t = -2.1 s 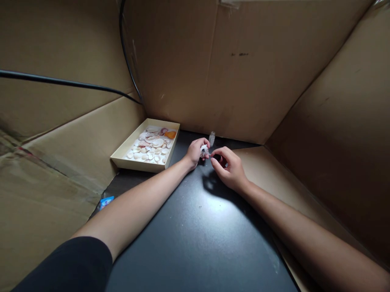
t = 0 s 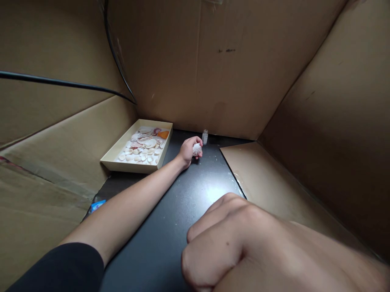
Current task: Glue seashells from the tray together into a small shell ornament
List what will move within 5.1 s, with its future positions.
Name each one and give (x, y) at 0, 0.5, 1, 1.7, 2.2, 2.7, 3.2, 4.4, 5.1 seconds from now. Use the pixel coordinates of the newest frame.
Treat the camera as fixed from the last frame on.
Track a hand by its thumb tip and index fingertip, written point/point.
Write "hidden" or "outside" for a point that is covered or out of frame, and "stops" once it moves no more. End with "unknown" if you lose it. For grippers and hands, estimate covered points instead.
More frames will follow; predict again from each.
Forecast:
black glue cap with brush applicator: hidden hidden (227, 231) (209, 149) (210, 153) (208, 150) (210, 151) (210, 152) (210, 154)

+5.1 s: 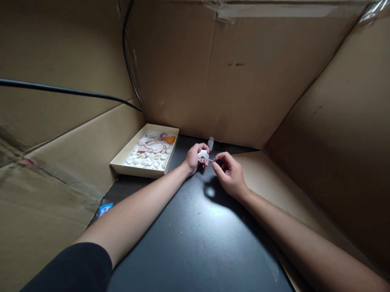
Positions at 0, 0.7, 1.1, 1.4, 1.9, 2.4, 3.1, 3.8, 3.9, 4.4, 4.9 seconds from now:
black glue cap with brush applicator: (216, 162) (219, 124) (217, 128) (213, 134) (218, 133) (215, 132) (216, 132) stops
left hand: (203, 148)/(208, 152) (200, 144)/(203, 150) (201, 145)/(204, 150) (201, 145)/(204, 150) (200, 143)/(204, 146) (201, 139)/(206, 145) (208, 144)/(204, 144) (209, 147)/(203, 144) (209, 147)/(203, 144) (209, 145)/(206, 145) (210, 145)/(206, 146)
right hand: (212, 163)/(214, 162) (217, 125)/(220, 122) (216, 130)/(215, 125) (212, 137)/(210, 132) (215, 132)/(215, 129) (211, 131)/(212, 132) (217, 130)/(214, 131) (215, 131)/(214, 131) (217, 132)/(214, 130) (216, 133)/(215, 129) (220, 134)/(212, 130)

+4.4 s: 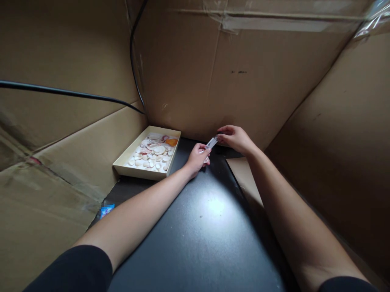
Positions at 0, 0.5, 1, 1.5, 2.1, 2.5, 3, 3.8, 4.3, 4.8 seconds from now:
black glue cap with brush applicator: (219, 136) (219, 135) (220, 136) (220, 136) (219, 136) (219, 134) (219, 137) (220, 133) (221, 130) (211, 130)
left hand: (210, 148)/(207, 148) (212, 148)/(208, 149) (211, 149)/(208, 149) (211, 149)/(207, 149) (212, 150)/(208, 149) (212, 151)/(209, 150) (214, 152)/(207, 150) (213, 152)/(207, 150) (216, 155)/(211, 153) (218, 157)/(216, 154)
right hand: (218, 136)/(216, 133) (222, 138)/(214, 133) (219, 134)/(216, 134) (218, 134)/(216, 136) (217, 133)/(216, 137) (219, 134)/(214, 130) (218, 135)/(217, 136) (221, 136)/(216, 129) (220, 130)/(217, 126) (216, 125)/(214, 128)

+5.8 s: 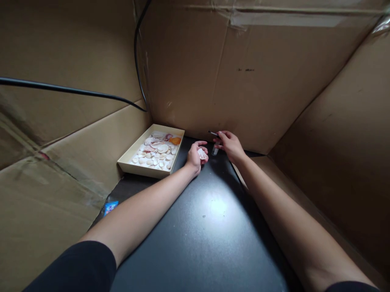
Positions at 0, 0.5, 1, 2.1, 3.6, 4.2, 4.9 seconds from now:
black glue cap with brush applicator: (214, 134) (228, 133) (221, 154) (219, 163) (216, 166) (217, 162) (220, 157)
left hand: (200, 142)/(206, 143) (203, 147)/(204, 147) (203, 146)/(208, 150) (206, 148)/(210, 151) stops
right hand: (217, 132)/(217, 134) (234, 128)/(228, 133) (223, 155)/(222, 153) (216, 166)/(215, 165) (212, 168)/(211, 167) (215, 165)/(213, 163) (217, 162)/(216, 161)

